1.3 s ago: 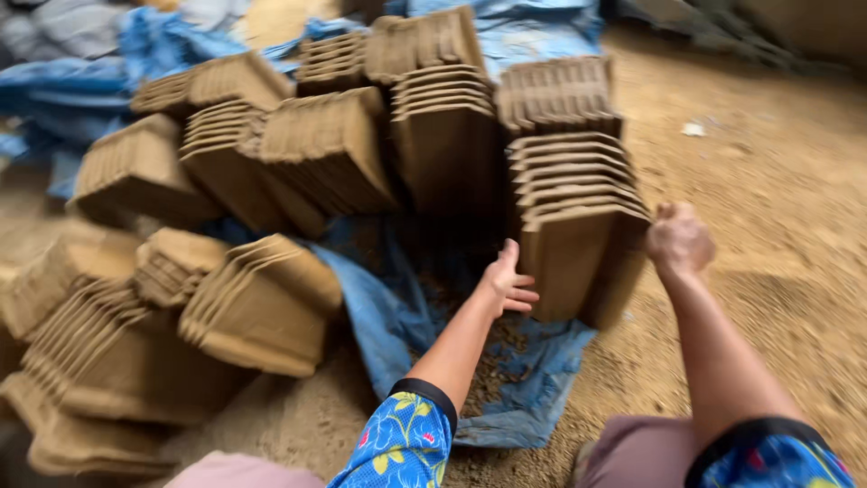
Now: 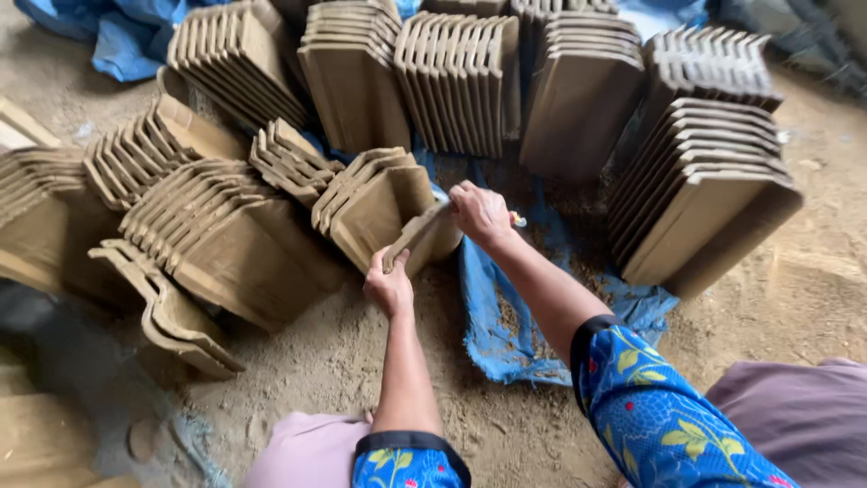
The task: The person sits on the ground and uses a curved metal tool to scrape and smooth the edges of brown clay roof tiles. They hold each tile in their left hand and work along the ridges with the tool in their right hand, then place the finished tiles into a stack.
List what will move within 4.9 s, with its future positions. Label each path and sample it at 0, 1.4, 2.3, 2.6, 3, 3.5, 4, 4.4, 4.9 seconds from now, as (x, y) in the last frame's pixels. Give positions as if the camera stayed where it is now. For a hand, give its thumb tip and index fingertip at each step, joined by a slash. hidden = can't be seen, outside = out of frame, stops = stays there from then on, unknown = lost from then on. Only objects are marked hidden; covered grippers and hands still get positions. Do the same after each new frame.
brown clay roof tile: (424, 241) (592, 299) (590, 318) (589, 317) (599, 316) (605, 313) (602, 316) (593, 319) (591, 321)
small metal scraping knife: (490, 211) (555, 305) (567, 285) (575, 274) (591, 270) (602, 257) (597, 251) (627, 259) (559, 291)
left hand: (405, 251)/(391, 249) (546, 297)/(548, 278) (550, 296)/(558, 276) (550, 298)/(557, 277) (558, 305)/(566, 283) (567, 312)/(577, 286) (575, 307)/(576, 279) (555, 302)/(548, 271) (551, 298)/(546, 272)
right hand: (455, 208)/(457, 209) (566, 316)/(569, 320) (578, 299)/(581, 293) (587, 286)/(588, 285) (603, 283)/(603, 280) (614, 269)/(612, 269) (607, 262)/(604, 265) (632, 264)/(620, 277) (562, 289)/(564, 322)

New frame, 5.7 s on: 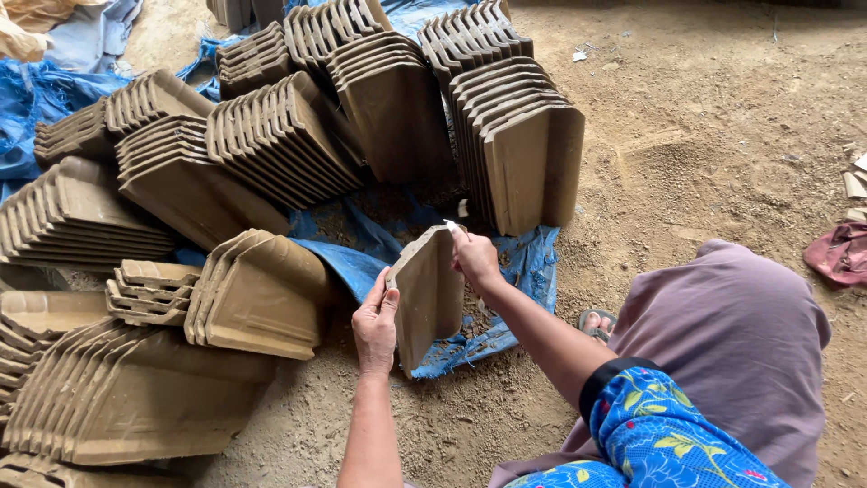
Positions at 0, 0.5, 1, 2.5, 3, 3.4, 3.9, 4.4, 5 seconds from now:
brown clay roof tile: (427, 291) (427, 292) (430, 290) (424, 304) (414, 312) (419, 318) (422, 315) (421, 320) (417, 325)
small metal scraping knife: (455, 230) (432, 245) (408, 260) (464, 247) (459, 285) (457, 286) (465, 287) (457, 282) (442, 297)
left hand: (395, 289)/(387, 269) (405, 284)/(395, 266) (397, 285)/(388, 267) (394, 295)/(383, 276) (392, 313)/(386, 293) (431, 303)/(413, 295) (435, 301)/(415, 298) stops
right hand: (450, 231)/(447, 258) (432, 244)/(427, 271) (409, 262)/(411, 293) (473, 261)/(476, 264) (467, 299)/(471, 302) (472, 299)/(467, 299) (457, 290)/(456, 294) (459, 287)/(470, 293) (459, 307)/(455, 307)

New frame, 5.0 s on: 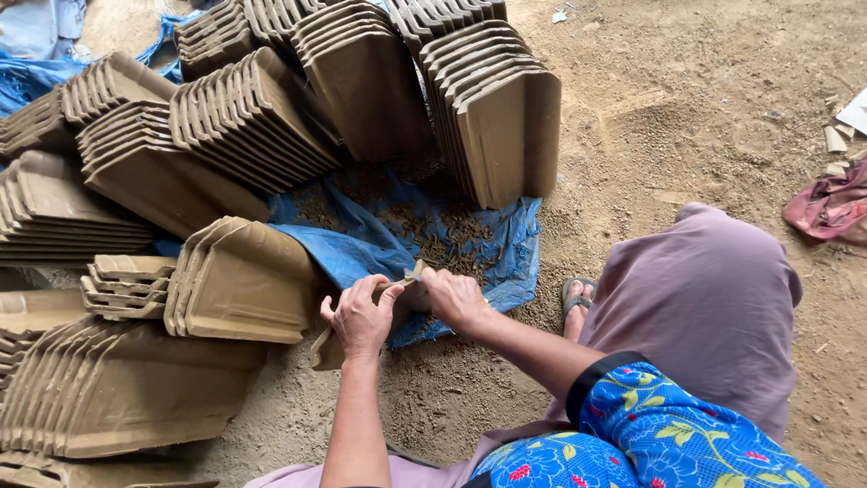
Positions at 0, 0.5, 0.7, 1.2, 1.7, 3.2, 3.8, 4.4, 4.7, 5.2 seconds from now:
brown clay roof tile: (393, 306) (369, 321) (360, 321) (371, 321) (365, 326) (373, 330) (381, 330) (406, 295) stops
small metal scraping knife: (419, 277) (408, 287) (404, 294) (433, 302) (362, 308) (458, 329) (452, 316) (387, 289) (393, 286) (428, 258)
left hand: (405, 286)/(387, 285) (387, 308)/(366, 307) (370, 315)/(352, 313) (325, 330)/(310, 314) (323, 340)/(311, 317) (297, 323)/(267, 322) (344, 345)/(337, 346) (384, 339)/(390, 312) (379, 347)/(387, 315) (373, 347)/(382, 316)
right hand: (436, 286)/(432, 286) (418, 295)/(419, 298) (416, 300)/(415, 304) (440, 303)/(444, 310) (381, 315)/(376, 317) (423, 298)/(436, 320) (452, 321)/(449, 323) (400, 299)/(397, 299) (417, 287)/(412, 290) (448, 267)/(442, 265)

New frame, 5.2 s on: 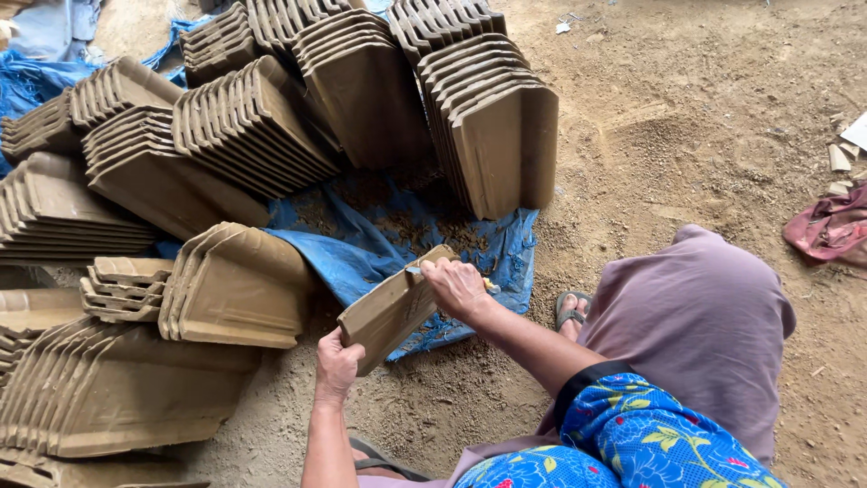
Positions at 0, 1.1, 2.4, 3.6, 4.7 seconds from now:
brown clay roof tile: (393, 312) (397, 311) (394, 314) (389, 316) (377, 322)
small metal scraping knife: (420, 270) (388, 294) (421, 272) (440, 257) (459, 268)
left hand: (361, 357)/(371, 326) (367, 356)/(381, 334) (367, 355)/(372, 334) (347, 323)/(344, 324) (306, 327)/(315, 349)
right hand: (439, 279)/(434, 277) (404, 300)/(406, 299) (416, 269)/(412, 289) (452, 265)/(454, 267) (468, 273)/(467, 279)

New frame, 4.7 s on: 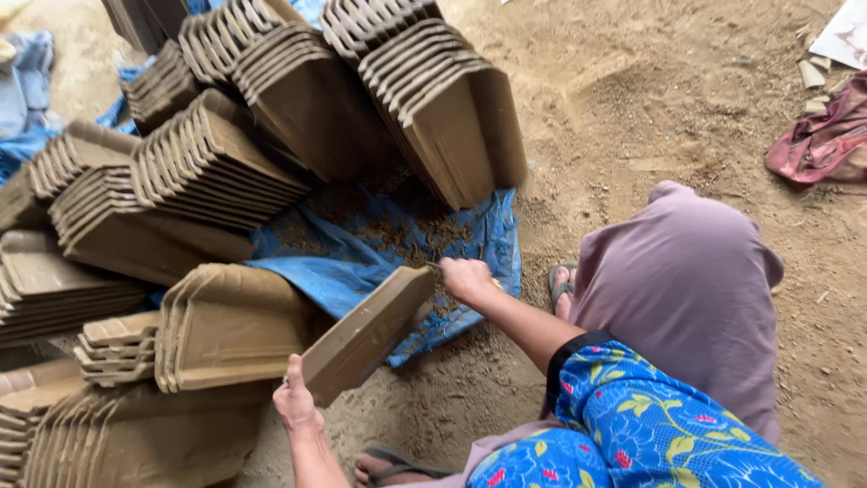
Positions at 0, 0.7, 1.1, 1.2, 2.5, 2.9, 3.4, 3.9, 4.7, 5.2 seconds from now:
brown clay roof tile: (366, 336) (359, 355) (349, 346) (347, 345) (369, 334) (371, 328) (372, 329) (380, 311) (373, 309) (371, 325)
small metal scraping knife: (439, 266) (416, 296) hidden hidden (357, 330) (367, 309) (383, 277) (396, 242) (424, 230) (363, 267)
left hand: (295, 356)/(309, 375) (292, 391)/(295, 393) (296, 408)/(296, 410) (300, 407)/(305, 397) (352, 337)/(346, 326) (362, 329)/(352, 321) (364, 332)/(353, 324) (377, 327)/(366, 320) (371, 331)/(360, 323) (363, 334)/(355, 330)
right hand: (448, 268)/(449, 274) (411, 303)/(424, 296) (388, 288)/(381, 293) (361, 289)/(371, 293) (380, 329)/(379, 333) (387, 310)/(387, 309) (406, 278)/(401, 277) (412, 248)/(413, 250) (425, 237)/(437, 242) (362, 268)/(376, 279)

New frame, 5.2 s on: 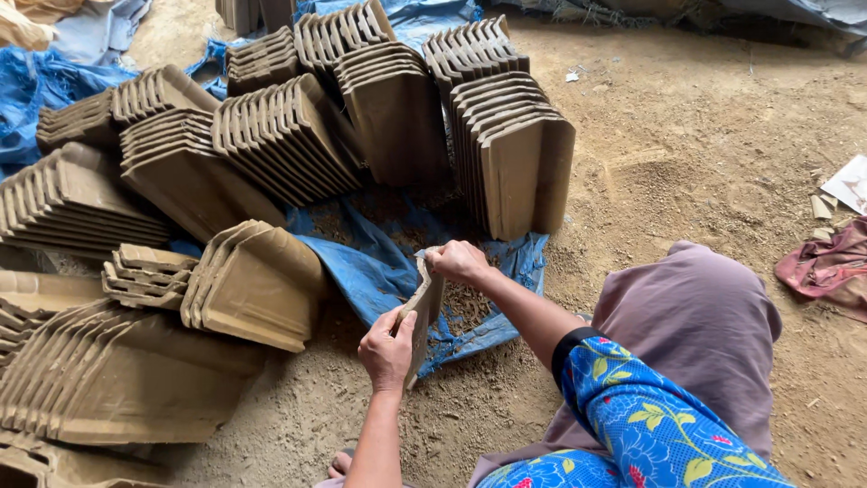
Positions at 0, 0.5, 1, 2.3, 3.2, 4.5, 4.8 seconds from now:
brown clay roof tile: (423, 306) (427, 306) (424, 310) (417, 319) (405, 317) (418, 307) (497, 284)
small metal scraping knife: (425, 253) (433, 279) (410, 308) (400, 311) hidden (470, 254) (549, 218)
left hand: (414, 313)/(406, 307) (417, 312)/(409, 307) (414, 314)/(403, 303) (408, 316)/(393, 306) (386, 311)/(374, 305) (366, 297)/(352, 290) (449, 286)/(457, 287)
right hand: (426, 253)/(432, 269) (434, 278)/(444, 296) (413, 308)/(424, 327) (403, 307)/(413, 330) (456, 252)/(465, 262) (470, 275)/(474, 265) (560, 241)/(559, 244)

